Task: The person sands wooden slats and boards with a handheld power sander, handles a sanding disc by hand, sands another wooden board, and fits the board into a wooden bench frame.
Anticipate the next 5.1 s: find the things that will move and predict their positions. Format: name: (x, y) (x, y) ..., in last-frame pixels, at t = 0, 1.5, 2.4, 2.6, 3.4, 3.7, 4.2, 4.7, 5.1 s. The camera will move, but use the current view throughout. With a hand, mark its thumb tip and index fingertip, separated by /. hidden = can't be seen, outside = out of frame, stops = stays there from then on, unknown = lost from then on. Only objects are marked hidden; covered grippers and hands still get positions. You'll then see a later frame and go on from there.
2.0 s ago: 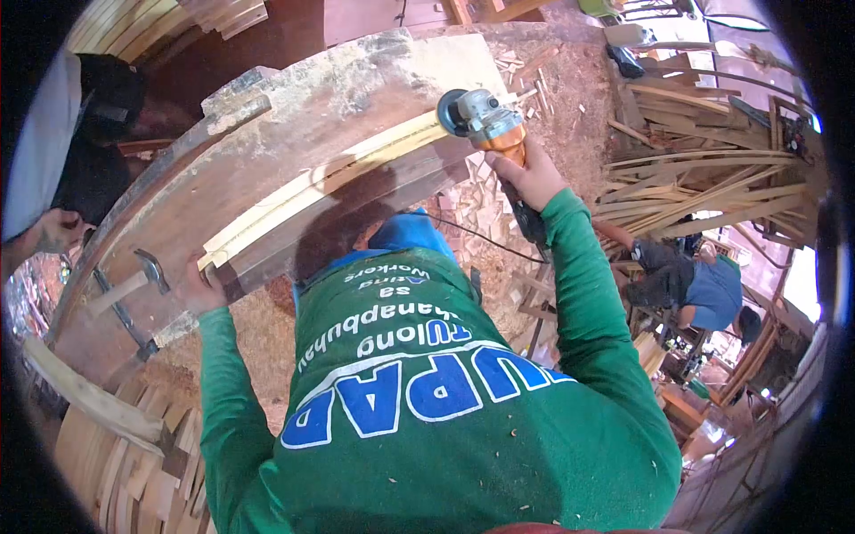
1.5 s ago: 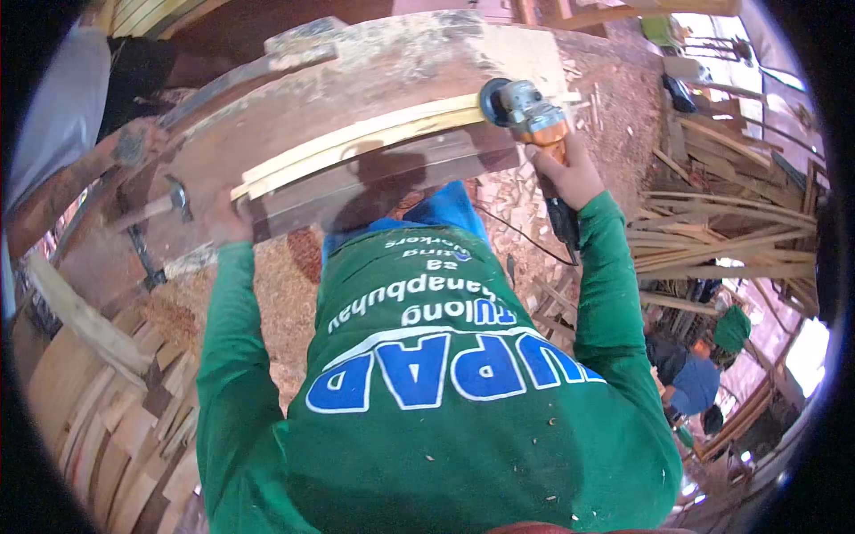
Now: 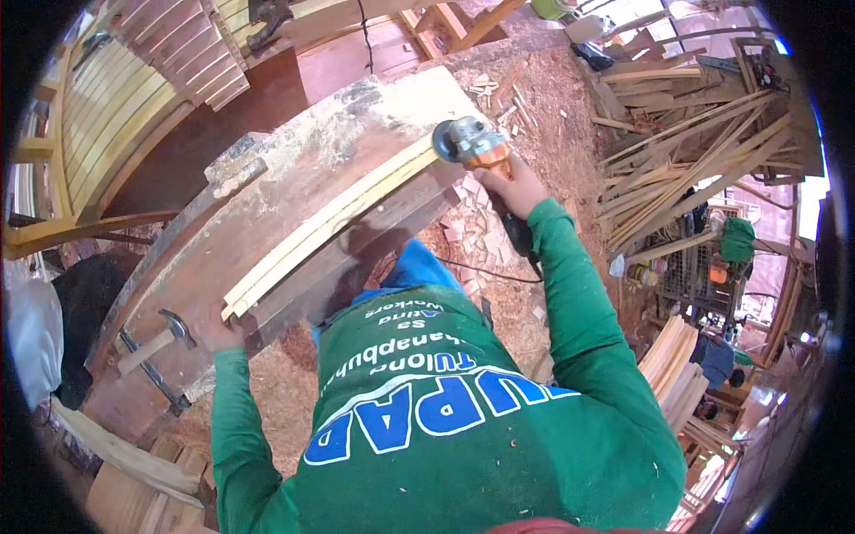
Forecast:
orange and silver angle grinder sander: (482, 148) (286, 272) (351, 227) (328, 240) (425, 176) (505, 140) (543, 268) (556, 208) (544, 173)
curved pale wooden board with tenons: (345, 207) (324, 221) (312, 234) (306, 238) (340, 214) (343, 208) (376, 187) (409, 176) (412, 167)
left hand: (230, 318)/(221, 301) (237, 311)/(229, 303) (238, 310)/(225, 310) (239, 308)/(225, 307) (234, 319)/(223, 304) (232, 319)/(221, 306) (361, 239)/(340, 190) (414, 183)/(396, 155) (418, 158)/(402, 134)
right hand: (474, 175)/(490, 158) (296, 304)/(311, 261) (350, 266)/(368, 227) (333, 277)/(344, 236) (417, 211)/(438, 179) (496, 166)/(512, 156) (523, 287)/(543, 278) (547, 230)/(555, 215) (541, 191)/(545, 181)

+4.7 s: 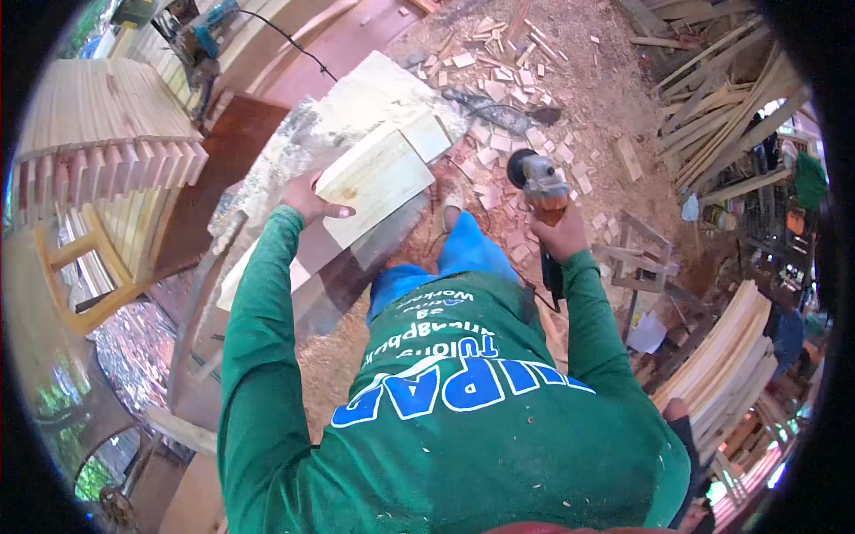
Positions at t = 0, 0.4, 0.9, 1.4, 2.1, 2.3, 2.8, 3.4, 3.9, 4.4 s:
orange and silver angle grinder sander: (546, 188) (515, 149) (482, 130) (478, 114) (483, 109) (457, 83) (463, 91) (448, 74) (460, 90) (472, 105)
curved pale wooden board with tenons: (345, 203) (361, 182) (366, 182) (366, 182) (352, 193) (362, 181) (378, 170) (397, 163) (383, 169) (369, 175)
left hand: (345, 213)/(331, 183) (363, 171)/(344, 149) (338, 148)/(331, 155) (339, 147)/(330, 155) (374, 177)/(326, 187) (393, 180)/(338, 186) (395, 181)/(335, 192) (398, 183)/(337, 193) unknown
right hand: (532, 222)/(548, 196) (509, 177)/(523, 157) (480, 155)/(497, 135) (484, 136)/(494, 110) (501, 125)/(489, 98) (479, 104)/(471, 80) (488, 93)/(473, 75) (481, 93)/(457, 73) (485, 93)/(463, 77) (496, 107)/(473, 81)

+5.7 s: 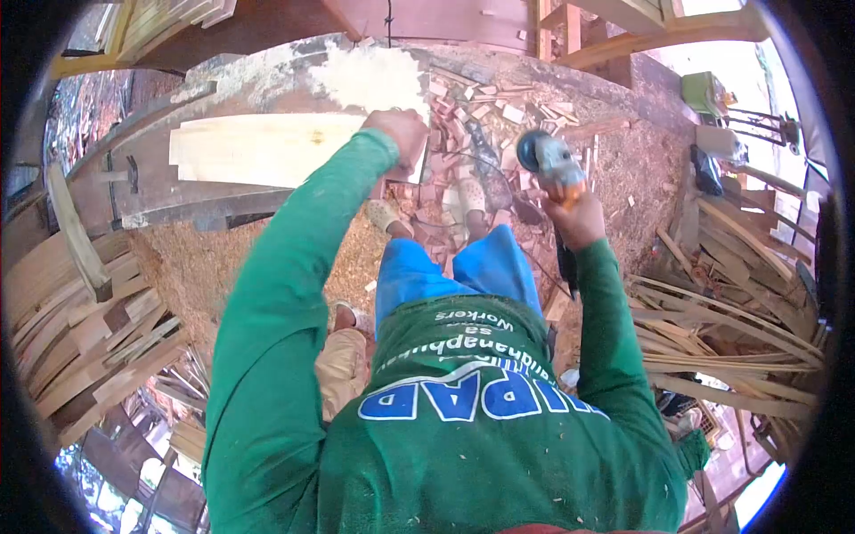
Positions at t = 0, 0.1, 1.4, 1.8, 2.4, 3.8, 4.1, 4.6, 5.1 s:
orange and silver angle grinder sander: (561, 174) (577, 197) (511, 203) (436, 181) (427, 157) (422, 129) (421, 126) (428, 169) (422, 135)
curved pale wooden board with tenons: (294, 148) (293, 148) (287, 204) (286, 182) (283, 182) (287, 181) stops
left hand: (407, 169)/(415, 131) (407, 162)/(414, 130) (292, 231)/(314, 186) (287, 209)/(266, 147) (283, 213)/(260, 147) stops
right hand: (543, 198)/(557, 182) (559, 218)/(574, 202) (501, 235)/(507, 207) (447, 216)/(459, 179) (438, 183)/(450, 143) (437, 162)/(439, 128) (432, 160)/(438, 123) (438, 187)/(440, 146) (434, 169)/(439, 137)

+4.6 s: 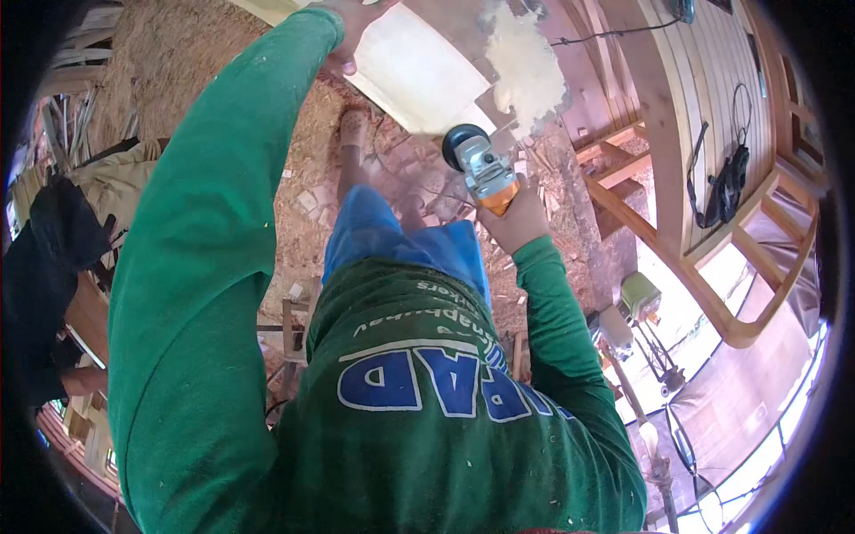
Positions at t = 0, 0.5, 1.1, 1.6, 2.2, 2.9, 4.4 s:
orange and silver angle grinder sander: (490, 180) (517, 157) (481, 175) (515, 222) (468, 197) (491, 165) (455, 211)
curved pale wooden board with tenons: (378, 51) (379, 52) (376, 41) (391, 31) (370, 43) (374, 38) (353, 25)
left hand: (340, 75)/outside (341, 74)/outside (341, 65)/outside (437, 139)/(468, 114) outside outside outside
right hand: (485, 204)/(515, 176) (499, 189)/(522, 170) (479, 201)/(510, 184) (482, 228)/(499, 227) (436, 203)/(462, 211) (463, 174)/(487, 184) (427, 220)/(452, 228)

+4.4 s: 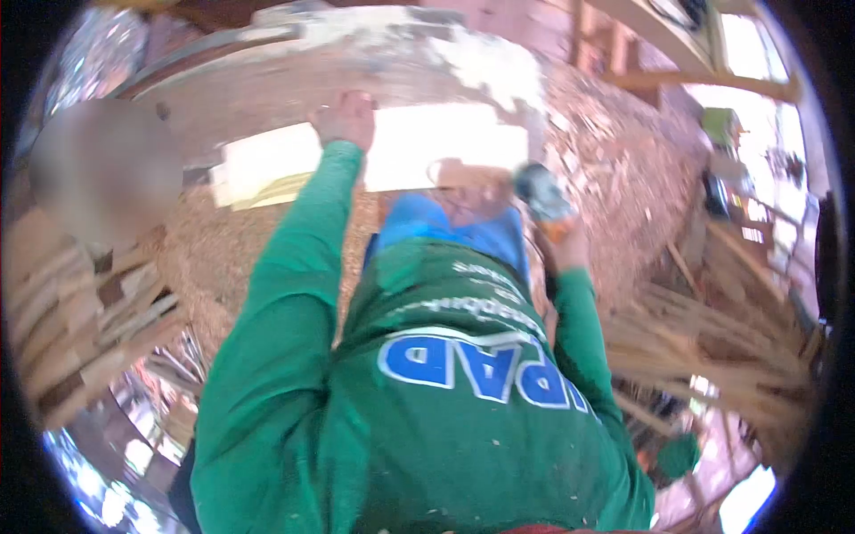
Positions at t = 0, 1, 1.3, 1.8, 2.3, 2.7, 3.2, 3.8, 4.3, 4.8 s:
orange and silver angle grinder sander: (549, 207) (620, 135) (635, 138) (642, 183) (570, 194) (571, 169) (566, 186) (570, 142) (569, 147) (580, 126)
curved pale wooden board with tenons: (367, 151) (316, 203) (361, 219) (440, 134) (433, 127) (447, 124) (442, 128) (439, 129) (427, 130) (467, 141)
left hand: (358, 102)/(351, 99) (330, 328)/(330, 337) (436, 281)/(439, 274) (578, 211)/(574, 204) (436, 81)/(422, 74) (443, 83)/(432, 83) (444, 83)/(432, 85) (440, 83)/(428, 85) (453, 124)/(393, 95) (455, 128)/(395, 103)
right hand: (538, 230)/(557, 220) (607, 164)/(617, 144) (629, 169)/(636, 148) (634, 208)/(638, 187) (556, 221)/(576, 204) (558, 190)/(576, 181) (553, 207)/(572, 199) (564, 169)/(575, 156) (582, 177)/(589, 152) (589, 160)/(588, 127)

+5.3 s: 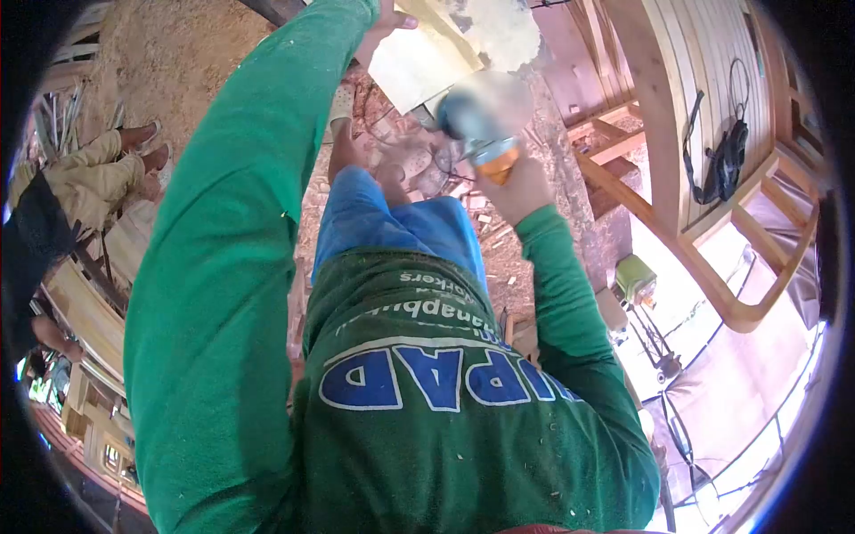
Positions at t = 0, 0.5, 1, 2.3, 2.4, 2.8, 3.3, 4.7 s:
orange and silver angle grinder sander: (488, 144) (476, 148) (497, 130) (487, 300) (504, 287) (551, 266) (522, 254) (472, 159)
curved pale wooden board with tenons: (407, 53) (394, 24) (384, 1) outside outside outside outside (369, 8)
left hand: (407, 25)/outside (404, 26)/outside (405, 23)/outside (514, 95)/(534, 75) (512, 97)/(531, 76) (386, 75)/(432, 43) outside (360, 25)/outside
right hand: (482, 173)/(508, 154) (478, 176)/(508, 153) (486, 167)/(516, 147) (459, 297)/(468, 295) (476, 288)/(485, 285) (518, 266)/(528, 262) (489, 261)/(502, 259) (469, 188)/(500, 174)

